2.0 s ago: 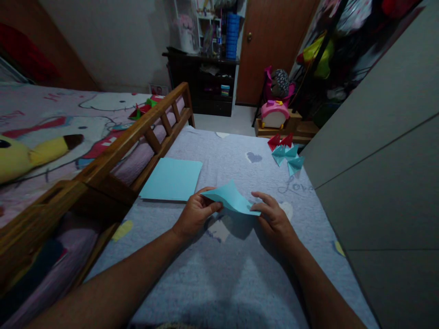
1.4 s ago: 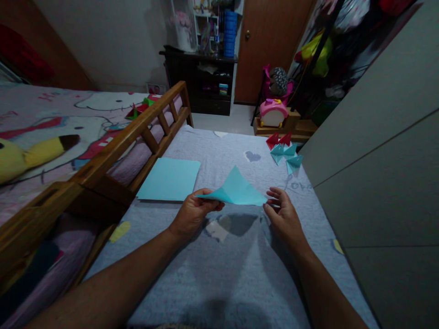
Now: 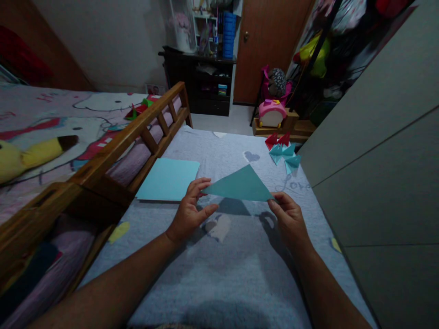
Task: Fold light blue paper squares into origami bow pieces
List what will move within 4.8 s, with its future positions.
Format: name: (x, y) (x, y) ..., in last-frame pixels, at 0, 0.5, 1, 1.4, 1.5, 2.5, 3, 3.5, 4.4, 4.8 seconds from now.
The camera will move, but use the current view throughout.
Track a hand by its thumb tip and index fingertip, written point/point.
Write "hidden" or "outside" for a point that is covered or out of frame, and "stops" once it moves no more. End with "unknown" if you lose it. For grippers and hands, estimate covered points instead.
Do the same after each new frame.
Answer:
creased light blue origami paper: (241, 186) (237, 202) (230, 207) (230, 209) (231, 209) (233, 208) (235, 208) (235, 208) (235, 217) (236, 217)
left hand: (217, 204)/(212, 186) (212, 198)/(207, 198) (217, 199)/(210, 192) (218, 202)/(213, 187) (218, 203)/(213, 185) (217, 202)/(215, 195) (217, 206)/(219, 193) (218, 205)/(218, 206) (232, 210)/(234, 211) (233, 213)/(238, 214)
right hand: (269, 201)/(267, 199) (269, 201)/(269, 194) (244, 217)/(236, 204) (236, 222)/(230, 210) (242, 218)/(238, 203) (257, 211)/(254, 200) (256, 213)/(249, 207) (254, 211)/(247, 210) (245, 213)/(242, 215) (244, 214)/(241, 217)

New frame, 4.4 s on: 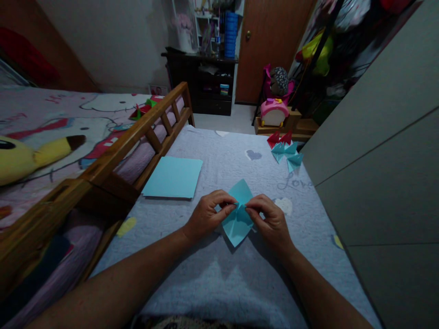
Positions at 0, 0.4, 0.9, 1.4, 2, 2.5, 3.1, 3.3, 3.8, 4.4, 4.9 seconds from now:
left hand: (235, 206)/(237, 208) (236, 209)/(241, 211) (238, 210)/(243, 211) (241, 197)/(237, 202) (238, 196)/(237, 198) (237, 195)/(237, 197) (237, 196)/(236, 198) (237, 195)/(236, 198) (235, 196)/(236, 198) (217, 200)/(222, 193) (228, 210)/(229, 207)
right hand: (248, 209)/(245, 211) (247, 210)/(244, 213) (247, 211)/(244, 213) (261, 211)/(254, 199) (255, 214)/(249, 203) (245, 210)/(243, 199) (249, 210)/(246, 200) (251, 211)/(248, 198) (248, 213)/(242, 205) (247, 211)/(244, 210) (247, 212)/(243, 210)

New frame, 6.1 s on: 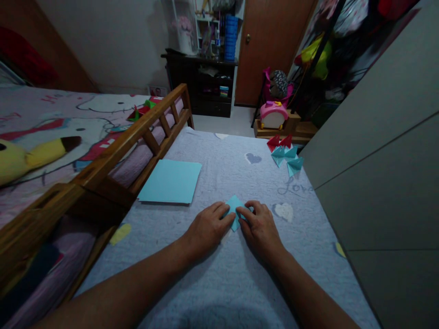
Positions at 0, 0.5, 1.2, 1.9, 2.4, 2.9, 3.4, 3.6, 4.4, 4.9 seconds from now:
left hand: (230, 223)/(235, 219) (229, 225)/(237, 218) (230, 219)/(227, 217) (224, 216)/(225, 217) (225, 219)/(226, 221) (231, 221)/(226, 214) (220, 209)/(224, 205) (232, 234)/(232, 221) (237, 255)/(236, 230) (235, 254)/(237, 229)
right hand: (242, 219)/(235, 211) (241, 219)/(235, 211) (233, 223)/(239, 202) (253, 208)/(256, 188) (240, 224)/(234, 223) (239, 222)/(235, 225) (241, 222)/(235, 225) (241, 223)/(234, 225) (240, 226)/(233, 223) (243, 228)/(237, 207)

